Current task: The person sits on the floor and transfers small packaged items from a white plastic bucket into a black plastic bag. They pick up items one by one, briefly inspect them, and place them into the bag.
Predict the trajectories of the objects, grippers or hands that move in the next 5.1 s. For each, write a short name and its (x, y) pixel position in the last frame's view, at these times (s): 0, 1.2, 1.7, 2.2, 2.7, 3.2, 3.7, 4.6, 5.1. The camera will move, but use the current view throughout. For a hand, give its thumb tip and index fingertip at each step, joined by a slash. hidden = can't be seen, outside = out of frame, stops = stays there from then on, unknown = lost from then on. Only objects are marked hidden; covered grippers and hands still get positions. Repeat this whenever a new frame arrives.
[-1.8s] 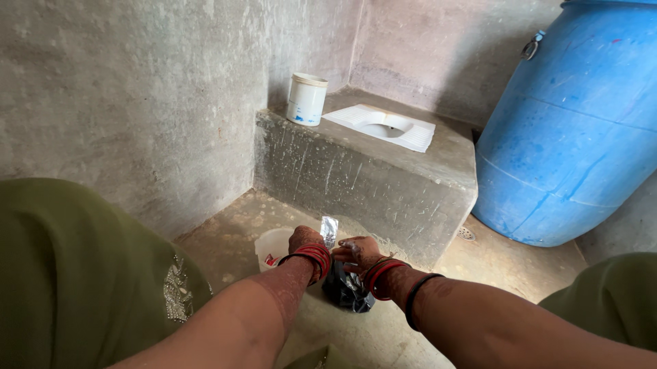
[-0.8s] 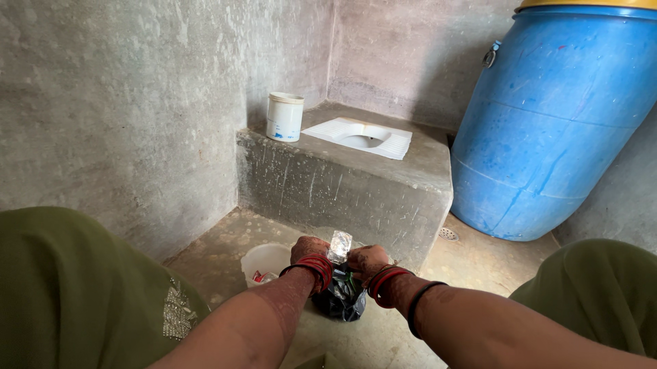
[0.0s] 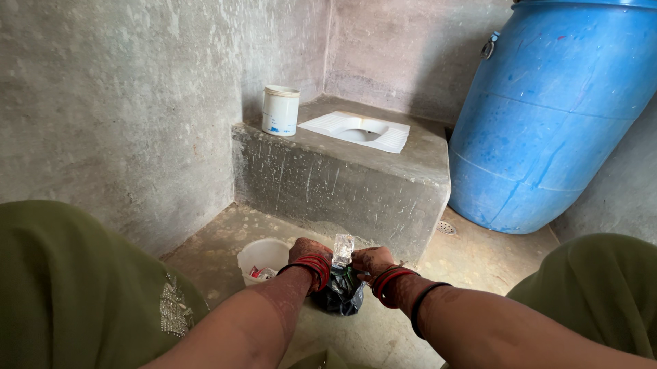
silver foil sachet: (343, 249) (344, 259) (339, 264) (343, 262) (346, 260) (341, 258) hidden hidden hidden
black plastic bag: (340, 291) (340, 291) (340, 291) (344, 280) (348, 277) (348, 273) (347, 272) (327, 266) (327, 266)
left hand: (329, 257)/(333, 256) (314, 283)/(317, 282) (323, 279)/(322, 281) (330, 268)/(329, 269) (334, 264)/(333, 266) (334, 265)/(333, 265) (337, 258)/(337, 259) (339, 254)/(333, 237) (328, 257)/(319, 237)
right hand: (357, 256)/(353, 253) (366, 266)/(361, 266) (361, 268)/(356, 267) (357, 273)/(352, 272) (358, 273)/(352, 272) (361, 273)/(356, 269) (354, 264)/(354, 260) (346, 257)/(363, 227) (332, 252)/(349, 226)

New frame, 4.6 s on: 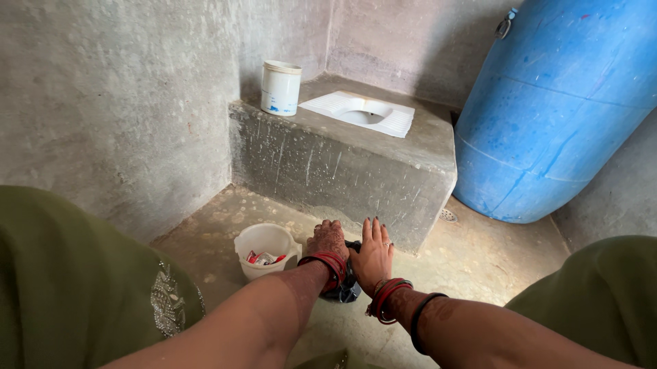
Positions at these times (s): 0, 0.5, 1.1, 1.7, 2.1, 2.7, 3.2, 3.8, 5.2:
red and white wrapper: (264, 258) (264, 258) (264, 258) (264, 258) (264, 258) (264, 258) (257, 253) (281, 235) (279, 228)
left hand: (344, 247)/(338, 229) (332, 250)/(323, 228) (328, 244)/(317, 224) (301, 246)/(292, 226) (280, 253)/(279, 249) (284, 252)/(282, 251) (284, 251)/(280, 253) (274, 232)/(274, 236) (269, 220)/(272, 225)
right hand: (351, 250)/(370, 219) (337, 245)/(356, 217) (331, 242)/(349, 220) (306, 245)/(321, 224) (298, 258)/(306, 230) (295, 268)/(296, 238) (292, 269)/(297, 236) (293, 269)/(298, 235) (286, 247)/(290, 234)

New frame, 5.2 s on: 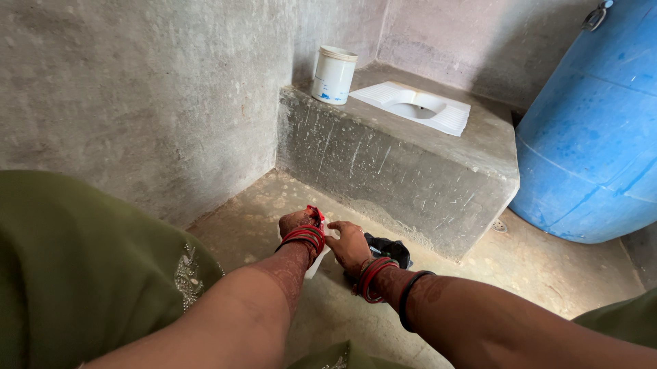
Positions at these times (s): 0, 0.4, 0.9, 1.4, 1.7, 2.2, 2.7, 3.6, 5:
red and white wrapper: (317, 217) (317, 206) (335, 207) (347, 216) (346, 222) (352, 223) (357, 224) (387, 247) (405, 251)
black plastic bag: (387, 254) (387, 254) (387, 254) (387, 254) (387, 254) (387, 254) (387, 254) (387, 254) (425, 245)
left hand: (313, 209)/(315, 214) (315, 201)/(317, 206) (325, 199)/(329, 203) (323, 198)/(326, 200) (321, 206)/(324, 210) (349, 221)/(346, 225) (352, 226)/(352, 229) (384, 252)/(377, 250) (399, 249)/(389, 237)
right hand: (326, 238)/(331, 225) (324, 230)/(337, 219) (330, 220)/(340, 213) (346, 223)/(345, 224) (355, 221)/(351, 226) (360, 222)/(358, 231) (369, 228)/(365, 230) (412, 244)/(404, 248) (415, 258)/(419, 268)

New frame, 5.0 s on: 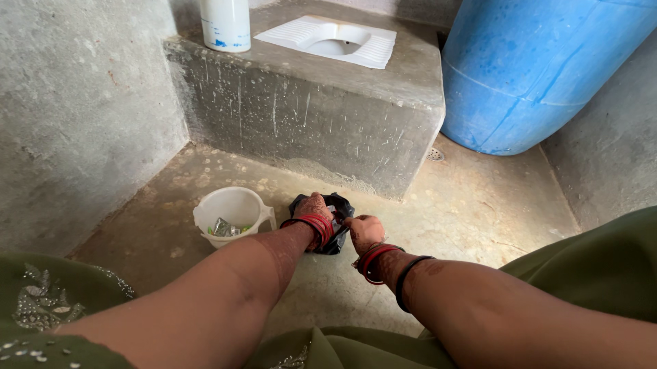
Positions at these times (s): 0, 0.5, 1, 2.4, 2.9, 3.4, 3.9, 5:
black plastic bag: (326, 223) (327, 221) (324, 224) (310, 235) stops
left hand: (328, 215)/(317, 203) (326, 221)/(323, 222) (319, 227)/(319, 215) (322, 242)/(308, 215) (302, 234)/(297, 203) (279, 223)/(271, 197) (239, 212)/(235, 207) (239, 232)/(240, 226)
right hand: (346, 221)/(352, 230) (348, 217)/(352, 223) (350, 217)/(354, 224) (328, 227)/(344, 203) (313, 222)/(332, 193) (286, 221)/(300, 192) (260, 231)/(263, 204) (243, 240)/(239, 208)

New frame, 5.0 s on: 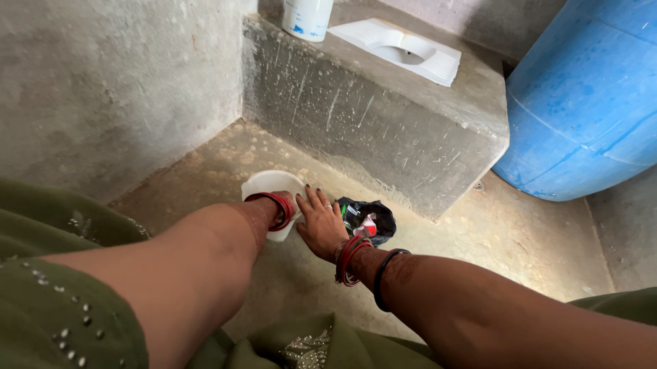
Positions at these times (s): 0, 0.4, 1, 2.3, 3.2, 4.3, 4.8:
green-edged sachet: hidden hidden hidden (281, 207) (292, 200) (342, 209) (350, 214)
left hand: (286, 217)/(287, 211) (285, 215)/(284, 211) (284, 214)/(280, 212) (284, 201)/(274, 196) (247, 217)/(266, 204) (317, 224)/(318, 209) (323, 238)/(320, 221)
right hand: (298, 226)/(299, 194) (295, 228)/(299, 193) (294, 228)/(300, 195) (298, 228)/(304, 199) (322, 204)/(326, 207) (370, 249)/(361, 234) (354, 231)/(355, 240)

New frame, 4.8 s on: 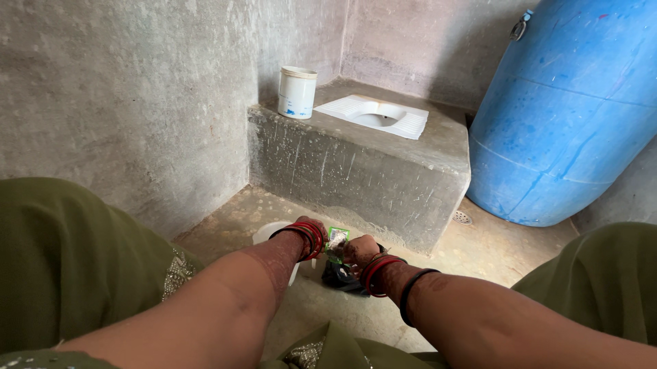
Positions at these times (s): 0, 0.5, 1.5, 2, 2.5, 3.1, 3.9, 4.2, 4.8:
green-edged sachet: (337, 240) (338, 245) (350, 251) (355, 254) (353, 248) (354, 247) (351, 258) stops
left hand: (315, 258)/(312, 246) (319, 261)/(316, 247) (331, 270)/(335, 261) (338, 271)/(342, 261) (347, 248)/(348, 249) (354, 243)/(352, 245) (352, 253)/(351, 255) (353, 256)/(349, 254) (349, 244)/(345, 225)
right hand: (343, 256)/(345, 262) (344, 267)/(340, 252) (359, 259)/(357, 251) (365, 277)/(361, 264) (369, 262)/(369, 259) (368, 259)/(370, 257) (363, 246)/(362, 243) (361, 251)/(360, 245) (357, 244)/(368, 229)

